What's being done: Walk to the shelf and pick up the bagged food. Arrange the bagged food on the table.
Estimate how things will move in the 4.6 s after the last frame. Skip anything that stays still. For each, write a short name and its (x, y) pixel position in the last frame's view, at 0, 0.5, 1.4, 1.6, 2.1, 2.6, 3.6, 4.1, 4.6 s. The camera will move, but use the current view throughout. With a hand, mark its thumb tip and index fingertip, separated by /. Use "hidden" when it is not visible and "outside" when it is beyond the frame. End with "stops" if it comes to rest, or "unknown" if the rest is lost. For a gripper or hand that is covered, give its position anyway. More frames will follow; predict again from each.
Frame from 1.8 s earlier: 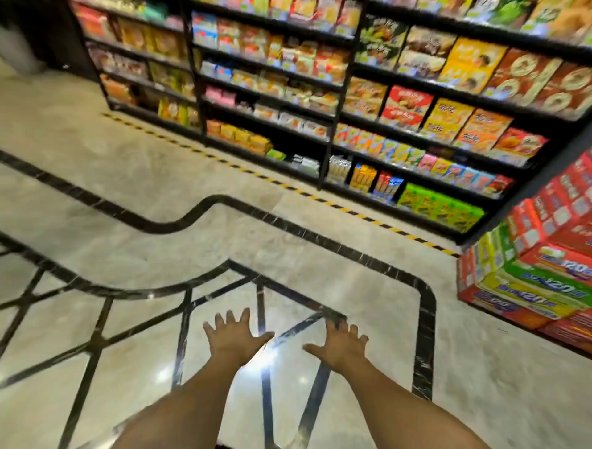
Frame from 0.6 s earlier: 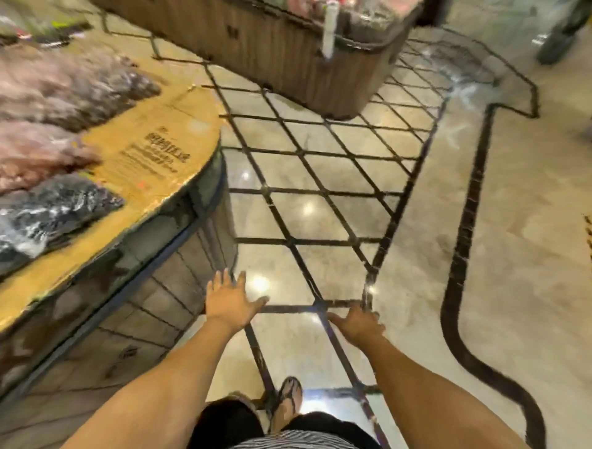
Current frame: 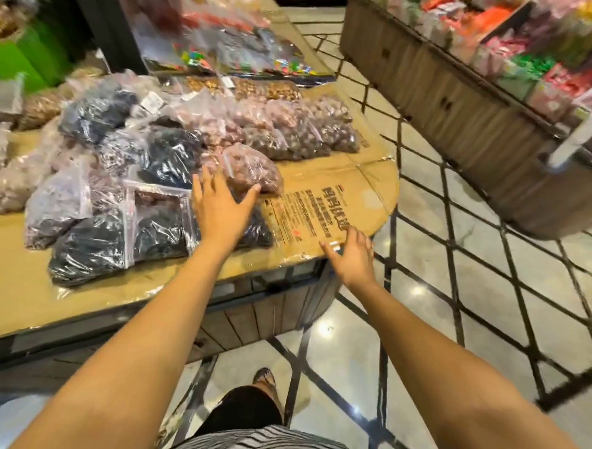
bag of pink dried fruit with white label: (211, 125) (211, 125) (210, 124) (211, 123) (220, 106) (263, 151) (281, 152) (276, 157) (276, 157)
bag of pink dried fruit: (282, 115) (282, 115) (263, 112) (262, 114) (272, 110) (298, 109) (315, 161) (322, 168) (322, 168)
left hand: (257, 184)/(215, 165) (225, 124)/(180, 114) (222, 108)/(173, 123) (224, 106)/(179, 123) (243, 97)/(203, 97) (291, 134)/(260, 161) (311, 130)/(282, 162) (292, 143)/(275, 172) (212, 143)/(165, 151)
right hand: (323, 239)/(346, 227) (278, 154)/(295, 138) (268, 116)/(275, 114) (268, 116)/(278, 113) (278, 114)/(292, 112) (297, 99)/(307, 97) (334, 155)/(321, 143) (325, 130)/(306, 126) (247, 117)/(247, 109)

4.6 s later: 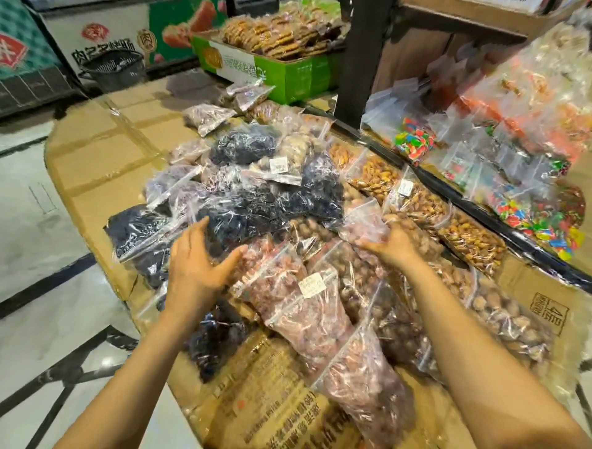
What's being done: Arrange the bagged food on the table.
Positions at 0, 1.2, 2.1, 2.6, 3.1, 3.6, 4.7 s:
bag of pink dried fruit: (368, 231) (417, 251) (419, 427) (433, 409) stops
bag of black dried fruit: (239, 220) (243, 299) (283, 396) (213, 363) (230, 347) (238, 361) (270, 403)
bag of black dried fruit: (245, 144) (245, 144) (245, 144) (245, 144) (245, 144) (245, 144) (264, 149)
bag of round beige dried plums with white label: (291, 155) (291, 155) (291, 155) (291, 155) (291, 155) (291, 155) (277, 160)
left hand: (246, 247)/(207, 217) (256, 307)/(214, 296) (296, 447)/(268, 364) (203, 348)/(213, 303) (175, 299)/(181, 273) (143, 304)/(139, 277) (248, 142)/(250, 139)
right hand: (356, 242)/(376, 231) (450, 266)/(454, 258) outside/(356, 333) (212, 413)/(247, 333) (197, 408)/(266, 334) (219, 424)/(266, 350) (287, 168)/(282, 178)

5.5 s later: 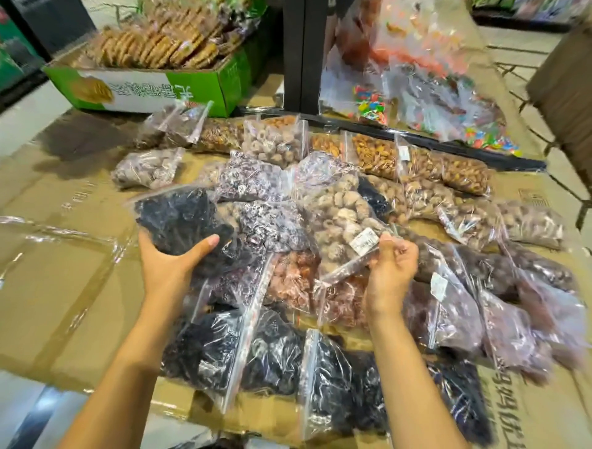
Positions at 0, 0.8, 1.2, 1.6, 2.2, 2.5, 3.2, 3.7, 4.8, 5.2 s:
bag of black dried fruit: (185, 227) (162, 347) (162, 335) stops
bag of round beige dried plums with white label: (340, 227) (253, 289) (222, 282) (136, 270) (198, 161) (189, 173) stops
bag of purple sugared plums: (250, 180) (250, 180) (250, 180) (250, 180) (250, 180) (250, 180) (219, 157) (214, 152) (108, 255) (127, 266)
bag of purple sugared plums: (270, 227) (270, 227) (270, 227) (270, 227) (270, 227) (270, 227) (270, 227) (275, 228) (179, 262) (123, 222)
left hand: (216, 236)/(157, 219) (84, 378)/(147, 315) (79, 313)/(124, 250) (70, 253)/(153, 236) (178, 139)/(175, 146) (194, 160)/(182, 146) (262, 185)/(266, 154) (248, 180)/(238, 154) (107, 278)/(146, 239) (113, 278)/(150, 247)
right hand: (386, 235)/(388, 244) (301, 307)/(284, 321) (270, 299)/(256, 310) (157, 232)/(188, 237) (267, 255)/(256, 251) (270, 238)/(265, 238) (305, 211)/(353, 225) (306, 227)/(323, 239) (218, 226)/(197, 255) (131, 182)/(142, 215)

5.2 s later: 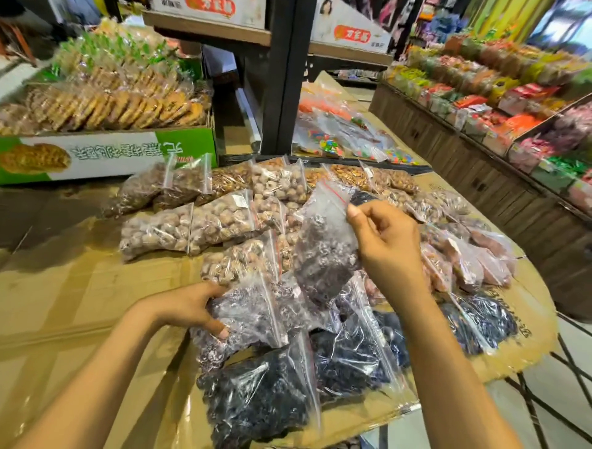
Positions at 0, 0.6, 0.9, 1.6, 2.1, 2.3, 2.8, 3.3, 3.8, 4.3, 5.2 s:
bag of purple sugared plums: (326, 245) (234, 263) (181, 325) (178, 337) (175, 341) stops
bag of pale purple sugared plums: (328, 202) (328, 202) (328, 202) (328, 202) (328, 202) (328, 202) (324, 204) (262, 203) (98, 313) (93, 342) (94, 336)
bag of black dried fruit: (363, 198) (363, 198) (363, 198) (363, 198) (363, 198) (363, 198) (368, 205) (361, 230) (332, 292) (286, 335) (179, 418)
left hand: (233, 334)/(232, 298) (217, 263)/(225, 260) (163, 302)/(151, 316) (193, 317)/(165, 321) (307, 228)/(288, 198) (335, 204)/(314, 191) (341, 196)/(313, 206) (273, 194)/(257, 198) (81, 307)/(96, 309) (137, 355)/(136, 353) (138, 423)/(96, 436)
right hand: (352, 205)/(354, 231) (287, 232)/(297, 252) (298, 271)/(306, 283) (305, 276)/(309, 282) (365, 227)/(391, 221) (363, 208)/(391, 228) (352, 213)/(380, 219) (357, 231)/(386, 232) (325, 292)/(361, 280) (288, 342)/(310, 305) (275, 377)/(277, 339)

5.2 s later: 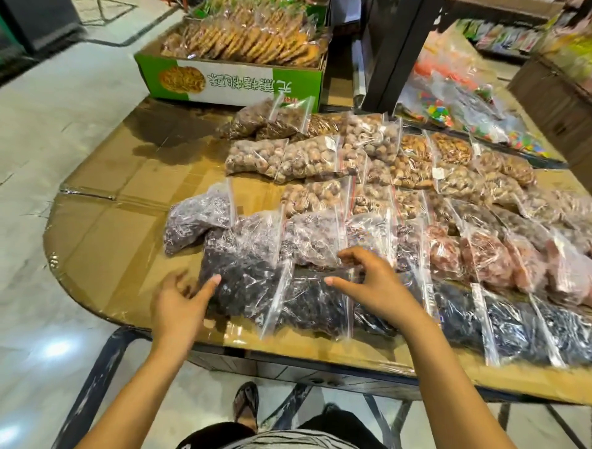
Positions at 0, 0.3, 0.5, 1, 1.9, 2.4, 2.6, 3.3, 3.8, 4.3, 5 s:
bag of black dried fruit: (314, 304) (312, 301) (313, 302) (310, 300) (324, 290) stops
bag of black dried fruit: (245, 285) (249, 295) (254, 294) (254, 291) (240, 282) stops
bag of round beige dried plums: (372, 136) (372, 136) (372, 136) (372, 136) (372, 136) (372, 136) (375, 137) (455, 113) (484, 211) (432, 218) (300, 174)
left hand: (219, 275)/(191, 275) (255, 334)/(245, 263) (260, 331)/(256, 265) (261, 307)/(252, 263) (429, 202)/(401, 176) (403, 155)/(389, 121) (390, 153)/(378, 120) (482, 91)/(459, 101) (515, 204)/(466, 212) (450, 219)/(434, 224) (299, 189)/(292, 173)
right hand: (324, 281)/(333, 257) (314, 330)/(331, 269) (313, 344)/(335, 278) (315, 329)/(328, 275) (492, 222)/(496, 204) (457, 196)/(477, 180) (451, 194)/(472, 178) (465, 163)/(486, 134) (537, 215)/(501, 211) (501, 252)/(487, 241) (371, 233)/(403, 217)

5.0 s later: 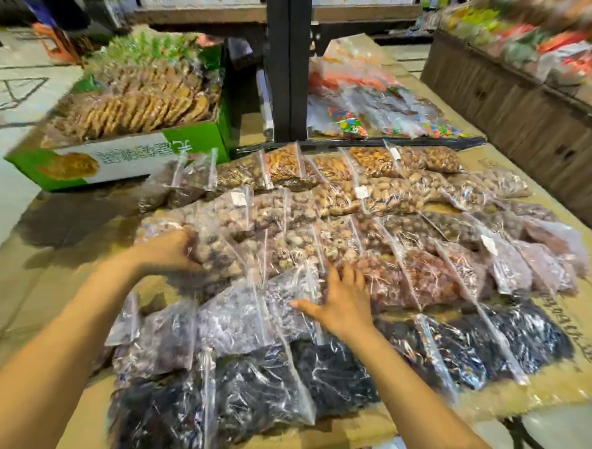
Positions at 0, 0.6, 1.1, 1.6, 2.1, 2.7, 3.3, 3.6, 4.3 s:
bag of round beige dried plums: (204, 250) (196, 268) (190, 268) (197, 268) (210, 259) (196, 268) stops
bag of round beige dried plums: (166, 223) (166, 223) (166, 223) (166, 223) (166, 223) (166, 223) (175, 225) (182, 213) (186, 213)
bag of round beige dried plums: (242, 259) (242, 259) (242, 259) (237, 258) (253, 249) (257, 255) stops
left hand: (203, 271)/(189, 256) (213, 287)/(205, 240) (203, 278)/(193, 234) (202, 286)/(197, 246) (218, 263)/(217, 234) (193, 239)/(191, 217) (182, 211)/(168, 219) (183, 201)/(181, 203) (185, 195)/(191, 203)
right hand: (291, 298)/(329, 261) (287, 292)/(331, 263) (291, 292)/(327, 264) (244, 248)/(252, 252) (247, 232)/(251, 229) (249, 216)/(268, 208) (223, 205)/(241, 206) (239, 199)/(240, 204) (274, 198)/(285, 208)

